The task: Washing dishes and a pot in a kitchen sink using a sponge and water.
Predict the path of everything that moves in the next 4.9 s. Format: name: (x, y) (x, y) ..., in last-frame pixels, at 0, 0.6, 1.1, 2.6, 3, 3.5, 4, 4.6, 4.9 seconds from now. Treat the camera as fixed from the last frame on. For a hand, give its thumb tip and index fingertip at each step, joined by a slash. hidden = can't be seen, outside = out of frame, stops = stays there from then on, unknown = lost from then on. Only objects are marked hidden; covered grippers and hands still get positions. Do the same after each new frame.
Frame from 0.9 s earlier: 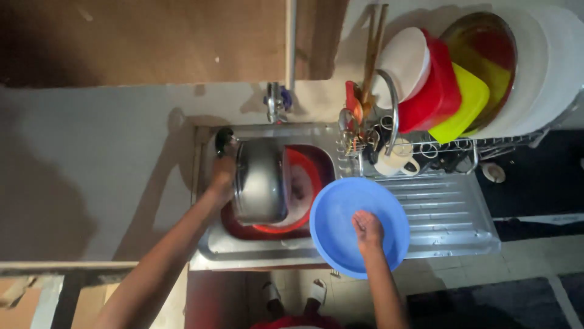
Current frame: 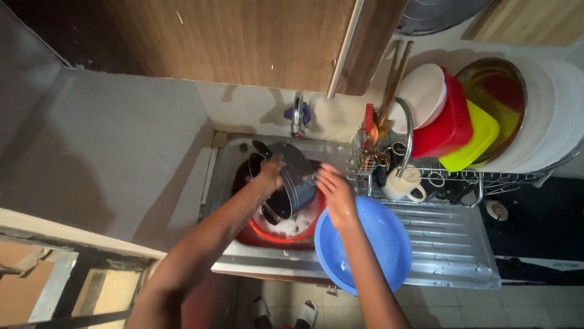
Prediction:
dark grey pot with black handles: (288, 181) (287, 176) (289, 174) (277, 162) (276, 175) (285, 170) (286, 166) (277, 171) (276, 164)
left hand: (282, 152)/(281, 155) (271, 146)/(269, 153) (278, 154)/(273, 158) (261, 133)/(259, 140) (255, 121)/(263, 139) (279, 131)/(277, 140) (270, 133)/(274, 140) (282, 133)/(284, 137) (269, 132)/(273, 140)
right hand: (328, 172)/(325, 162) (357, 204)/(353, 202) (353, 186)/(351, 181) (374, 227)/(373, 229) (312, 155)/(308, 151) (353, 192)/(350, 186) (365, 215)/(363, 211) (343, 187)/(342, 177) (387, 237)/(382, 236)

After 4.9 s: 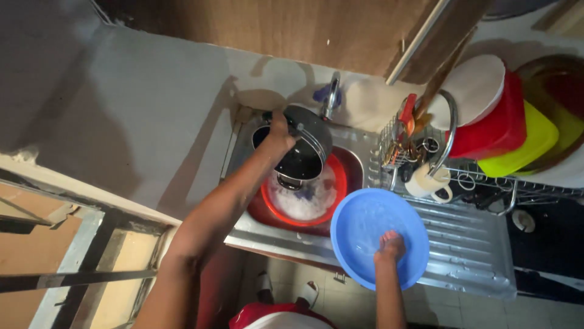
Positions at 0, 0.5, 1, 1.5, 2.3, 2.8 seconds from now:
dark grey pot with black handles: (294, 144) (289, 148) (291, 145) (294, 160) (300, 163) (305, 161)
left hand: (291, 111)/(293, 120) (292, 112)/(298, 115) (285, 102)/(291, 117) (284, 123)/(281, 122) (274, 133)/(269, 141) (276, 140)/(271, 141)
right hand: (397, 231)/(392, 230) (300, 129)/(300, 118) (290, 124)/(292, 113) (283, 118)/(278, 110) (384, 220)/(378, 212) (308, 148)/(305, 144)

